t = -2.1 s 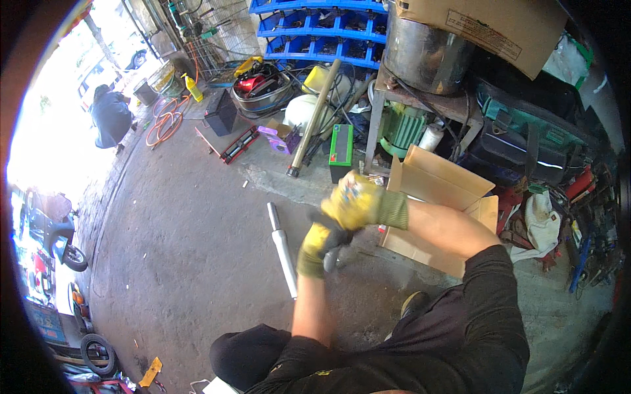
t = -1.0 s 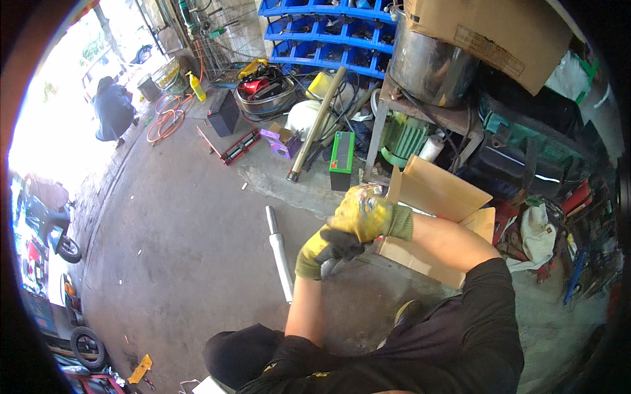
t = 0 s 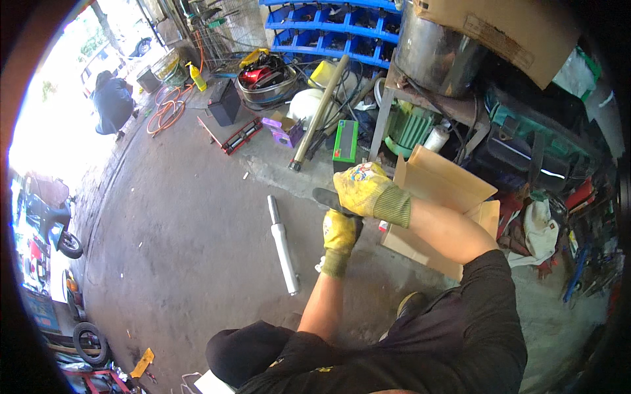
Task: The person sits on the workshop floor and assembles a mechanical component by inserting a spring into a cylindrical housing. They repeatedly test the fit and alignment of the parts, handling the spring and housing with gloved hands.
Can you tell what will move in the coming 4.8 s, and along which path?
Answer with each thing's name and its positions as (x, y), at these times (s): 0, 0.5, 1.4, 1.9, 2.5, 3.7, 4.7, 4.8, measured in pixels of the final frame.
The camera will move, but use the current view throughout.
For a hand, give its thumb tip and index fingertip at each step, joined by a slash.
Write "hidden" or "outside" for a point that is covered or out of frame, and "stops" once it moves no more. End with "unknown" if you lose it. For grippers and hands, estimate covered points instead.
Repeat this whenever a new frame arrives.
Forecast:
fork leg housing with chrome tube: (332, 246) (332, 240) (344, 213) (342, 217) (344, 215) (338, 222) (311, 231) (309, 230)
small clear bottle: hidden hidden hidden hidden hidden (357, 183) (345, 231) (348, 231)
left hand: (359, 207)/(352, 196) (363, 207)/(357, 198) (363, 214)/(360, 209) (364, 216)/(363, 208) (366, 215)/(363, 211) (359, 217)/(358, 211) (320, 201)/(319, 195) (318, 201)/(317, 194)
right hand: (338, 196)/(347, 188) (355, 194)/(347, 188) (348, 202)/(351, 188) (351, 206)/(354, 194) (353, 193)/(358, 186) (365, 175)/(344, 175) (353, 254)/(356, 248) (351, 261)/(355, 257)

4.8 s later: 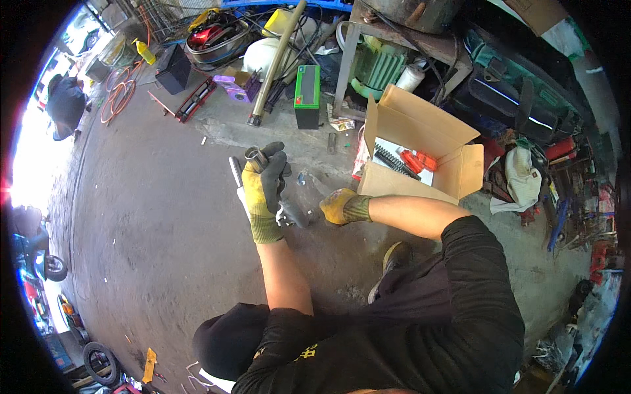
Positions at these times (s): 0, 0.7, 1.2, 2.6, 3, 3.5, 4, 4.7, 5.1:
fork leg housing with chrome tube: (276, 189) (288, 187) (272, 177) (290, 181) (272, 179) (277, 186) (281, 158) (297, 161) (309, 160)
long steel coil spring: (394, 163) (394, 163) (394, 163) (394, 163) (394, 163) (386, 169) (423, 142) (393, 115) (375, 87)
left hand: (282, 155)/(280, 148) (295, 160)/(290, 150) (284, 157)/(282, 153) (309, 166)/(307, 172) (293, 162)/(292, 166) (300, 165)/(298, 168) (305, 144)/(301, 144) (323, 150)/(314, 141) (328, 153)/(321, 144)
right hand: (328, 216)/(331, 211) (404, 176)/(408, 177) (375, 160)/(379, 153) (305, 211)/(297, 205) (380, 142)/(383, 148) (368, 145)/(368, 144) (426, 91)/(415, 93) (426, 47)/(395, 50) (429, 24)/(399, 20)

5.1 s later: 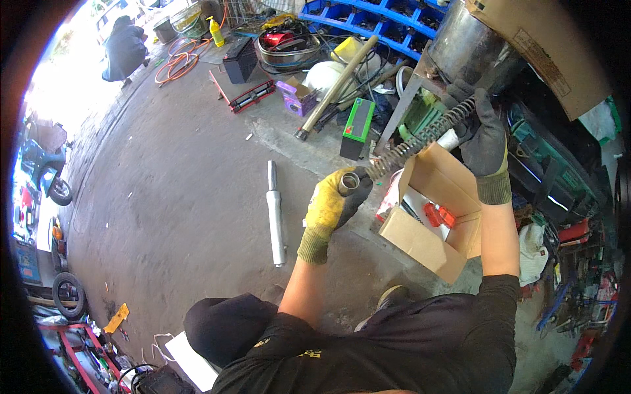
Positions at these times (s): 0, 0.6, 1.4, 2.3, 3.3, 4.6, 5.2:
fork leg housing with chrome tube: (346, 186) (345, 190) (348, 189) (349, 187) (335, 187) (328, 208) (309, 192)
long steel coil spring: (422, 139) (401, 143) (398, 136) (384, 139) (336, 183) (328, 205) (311, 184)
left hand: (365, 185)/(360, 175) (371, 188)/(364, 179) (373, 184)/(367, 182) (375, 183)/(368, 181) (359, 180)/(355, 180) (351, 196)/(344, 198) (336, 179)/(333, 180)
right hand: (481, 94)/(457, 85) (462, 89)/(441, 79) (431, 73)/(415, 64) (390, 91)/(385, 78) (350, 158)/(341, 147) (309, 220)/(312, 209) (309, 214)/(308, 208)

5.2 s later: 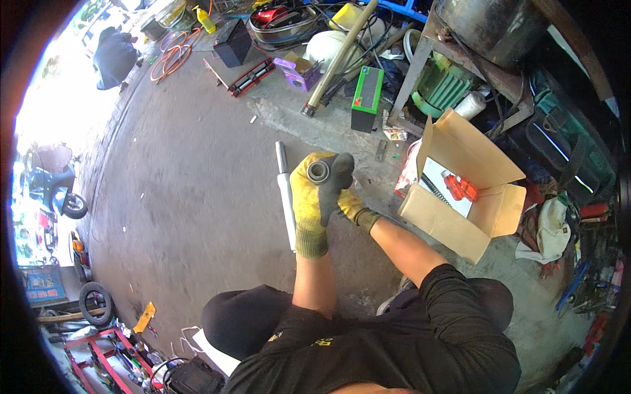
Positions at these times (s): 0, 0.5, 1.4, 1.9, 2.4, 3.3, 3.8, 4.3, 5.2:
fork leg housing with chrome tube: (319, 174) (325, 182) (331, 176) (328, 183) (324, 177) (323, 169) (336, 165) (298, 180) (309, 185)
long steel coil spring: (317, 171) hidden hidden hidden hidden hidden (335, 132) (268, 140) (295, 157)
left hand: (345, 162)/(342, 163) (307, 148)/(334, 146) (334, 147)/(344, 136) (318, 148)/(338, 149) (317, 148)/(333, 150) (312, 129)/(327, 128) (359, 148)/(355, 147) (317, 150)/(316, 158) (335, 162)/(331, 170)
right hand: (323, 194)/(322, 188) (324, 190)/(320, 184) (324, 182)/(320, 182) (319, 186)/(318, 184) (319, 187)/(318, 184) (320, 176)/(312, 167) (336, 179)/(330, 168) (319, 212)/(320, 207) (326, 219)/(327, 214)

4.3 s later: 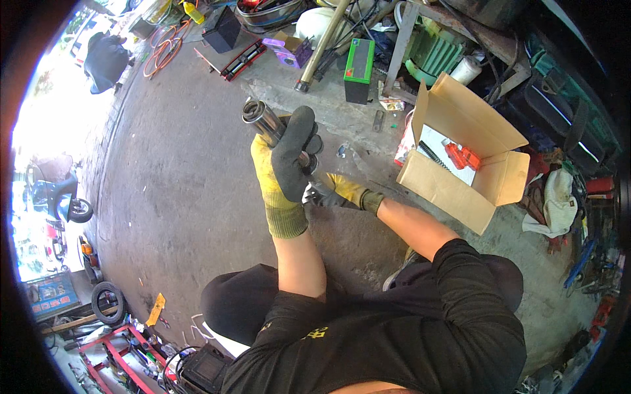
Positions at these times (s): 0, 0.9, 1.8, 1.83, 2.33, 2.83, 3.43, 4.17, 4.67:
fork leg housing with chrome tube: (286, 148) (305, 158) (329, 145) (329, 146) (342, 153) (326, 138) (332, 139) (348, 130) (358, 131)
long steel coil spring: (253, 110) (283, 126) (319, 101) (319, 101) (344, 139) (318, 126) (313, 128) (339, 121) (363, 117)
small black fork cap plug: hidden hidden hidden hidden hidden hidden (405, 160) (418, 142) (427, 128)
left hand: (303, 116)/(304, 125) (324, 128)/(321, 137) (349, 126)/(344, 135) (350, 126)/(345, 135) (364, 144)/(360, 145) (355, 122)/(351, 126) (357, 127)/(352, 132) (375, 128)/(368, 133) (380, 129)/(373, 137)
right hand: (319, 186)/(319, 181) (326, 193)/(327, 188) (322, 180)/(324, 183) (323, 178)/(325, 182) (333, 173)/(337, 170) (439, 139)/(431, 151) (421, 148)/(434, 157) (390, 160)/(388, 154) (424, 133)/(424, 131)

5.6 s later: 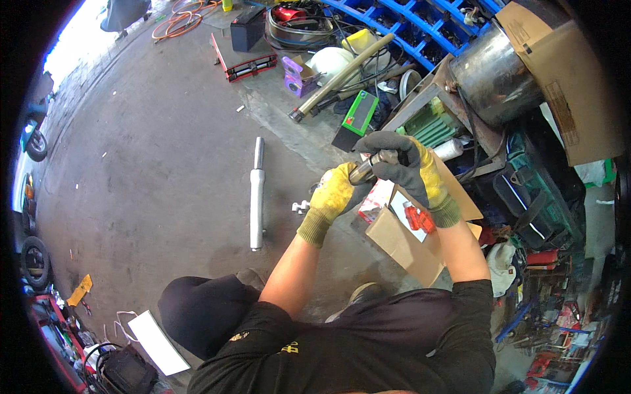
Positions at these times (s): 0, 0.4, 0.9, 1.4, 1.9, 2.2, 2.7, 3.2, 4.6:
fork leg housing with chrome tube: (350, 179) (357, 182) (360, 185) (364, 183) (359, 182) (358, 182) (361, 189) (368, 205) (353, 193)
left hand: (365, 180)/(360, 173) (374, 183)/(367, 174) (377, 184)/(367, 175) (374, 182)/(370, 174) (368, 184)/(365, 176) (374, 187)/(363, 181) (384, 196)/(373, 186) (390, 217)/(394, 199) (396, 190)/(394, 180)
right hand: (376, 174)/(371, 145) (391, 176)/(387, 141) (396, 135)/(409, 158) (391, 145)/(392, 140) (375, 142)/(387, 175) (377, 148)/(384, 175) (387, 166)/(385, 151) (387, 182)/(378, 172) (380, 149)/(370, 152)

